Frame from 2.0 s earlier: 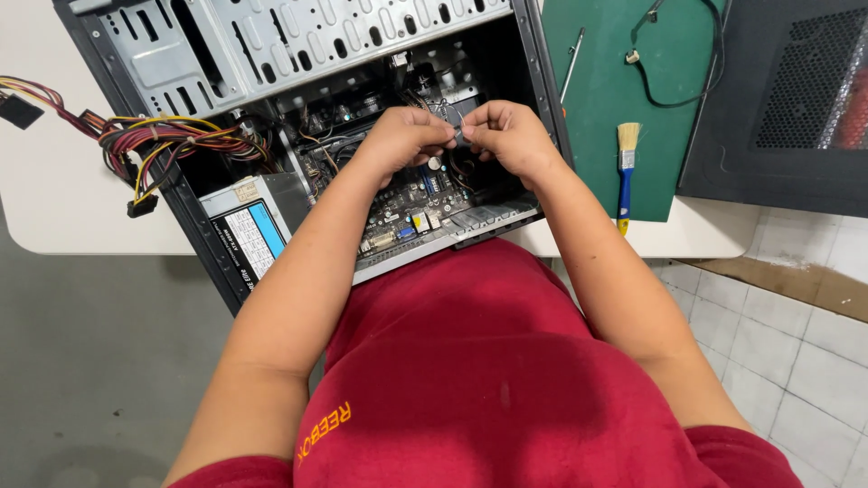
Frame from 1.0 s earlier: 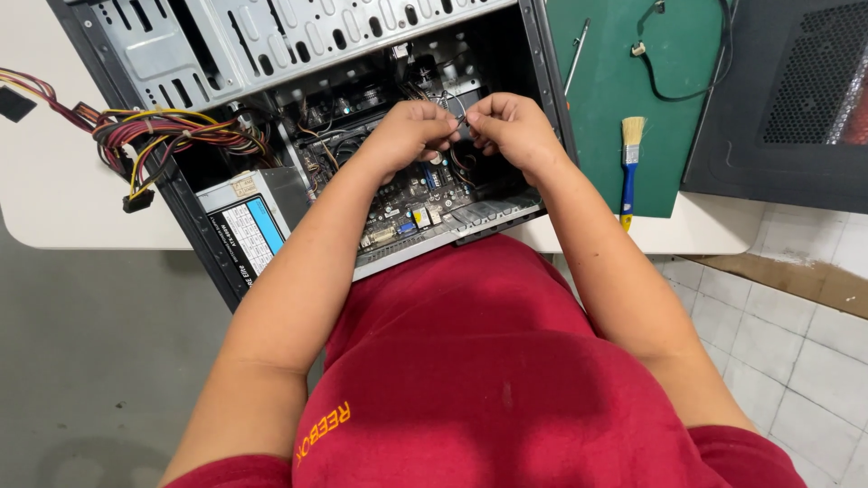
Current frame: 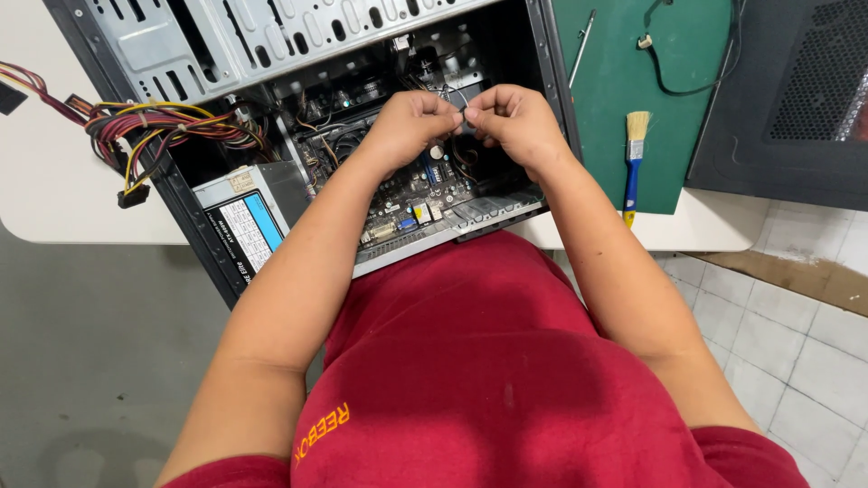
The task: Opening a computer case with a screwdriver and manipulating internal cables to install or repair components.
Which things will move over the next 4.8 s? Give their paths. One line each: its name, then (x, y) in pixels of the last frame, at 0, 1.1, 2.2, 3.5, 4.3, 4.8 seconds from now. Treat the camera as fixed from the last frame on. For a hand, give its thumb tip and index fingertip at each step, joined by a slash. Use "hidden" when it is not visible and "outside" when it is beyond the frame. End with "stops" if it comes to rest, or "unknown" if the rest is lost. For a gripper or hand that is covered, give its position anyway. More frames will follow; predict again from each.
thin front-panel connector wires: (462, 108) (462, 112) (452, 125) (458, 112) (451, 119) (454, 125)
right hand: (466, 113)/(470, 114) (465, 113)/(469, 111) (468, 131)/(463, 128) (465, 123)/(463, 115) (458, 127)/(478, 123) (476, 125)/(475, 128)

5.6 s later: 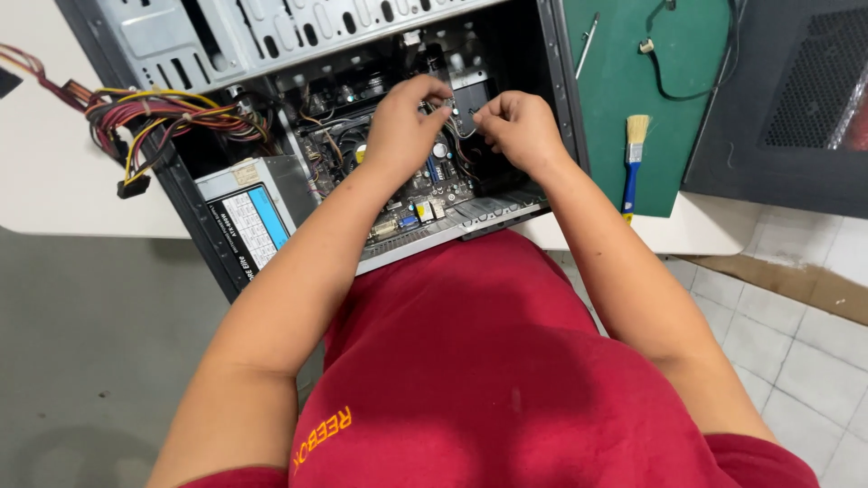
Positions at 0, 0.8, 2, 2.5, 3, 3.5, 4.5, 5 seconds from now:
thin front-panel connector wires: (458, 127) (469, 115) (472, 113) (468, 111) (453, 95) (450, 95) (444, 98) (444, 97)
left hand: (446, 110)/(452, 96) (465, 118)/(467, 109) (467, 111)/(465, 110) (458, 109)/(462, 104) (428, 169)/(445, 122) (427, 182)/(445, 123) (434, 188)/(444, 126) (437, 185)/(448, 126)
right hand: (476, 115)/(483, 126) (478, 114)/(476, 118) (480, 114)/(477, 115) (478, 108)/(476, 110) (464, 93)/(472, 97) (461, 95)/(472, 99) (457, 98)/(462, 94) (454, 98)/(468, 98)

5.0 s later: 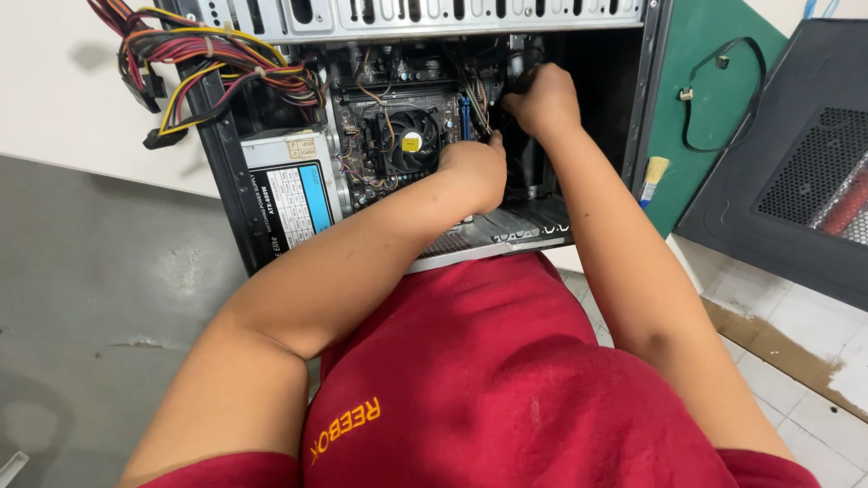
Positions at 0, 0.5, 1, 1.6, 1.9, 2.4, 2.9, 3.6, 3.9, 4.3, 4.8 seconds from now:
thin front-panel connector wires: (498, 100) (510, 114) (510, 114) (510, 114) (502, 97) (504, 98) (516, 99) (511, 98) (498, 107) stops
left hand: (478, 192)/(497, 132) (465, 151)/(488, 115) (472, 130)/(492, 112) (503, 141)/(493, 122) (491, 140)/(496, 108) (481, 140)/(507, 105) (474, 150)/(508, 102) (468, 143)/(506, 116) (461, 146)/(503, 118) stops
right hand: (506, 103)/(521, 107) (619, 111)/(601, 89) (712, 160)/(704, 143) (651, 149)/(642, 145) (527, 102)/(521, 108) (531, 100)/(521, 106) (520, 101)/(528, 100) (536, 99)/(530, 96) (519, 105)/(515, 100) stops

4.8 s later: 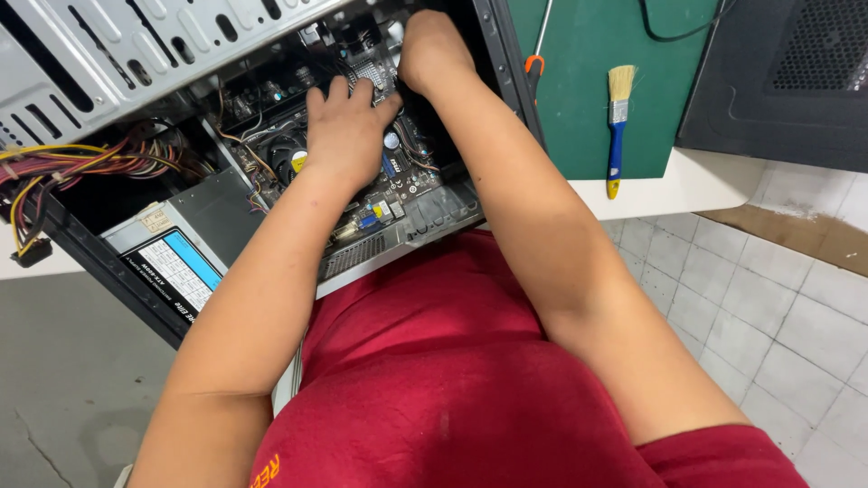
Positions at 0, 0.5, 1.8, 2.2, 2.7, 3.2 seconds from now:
thin front-panel connector wires: (399, 79) (395, 82) (397, 78) (388, 79) (398, 106) (361, 89)
left hand: (361, 143)/(398, 98) (361, 144)/(398, 101) (370, 135)/(381, 84) (276, 138)/(277, 92) (300, 144)/(294, 103) (347, 104)/(343, 86)
right hand: (418, 69)/(415, 60) (412, 69)/(411, 61) (396, 73)/(417, 63) (393, 79)/(413, 60) (434, 144)/(429, 136) (372, 92)/(385, 87)

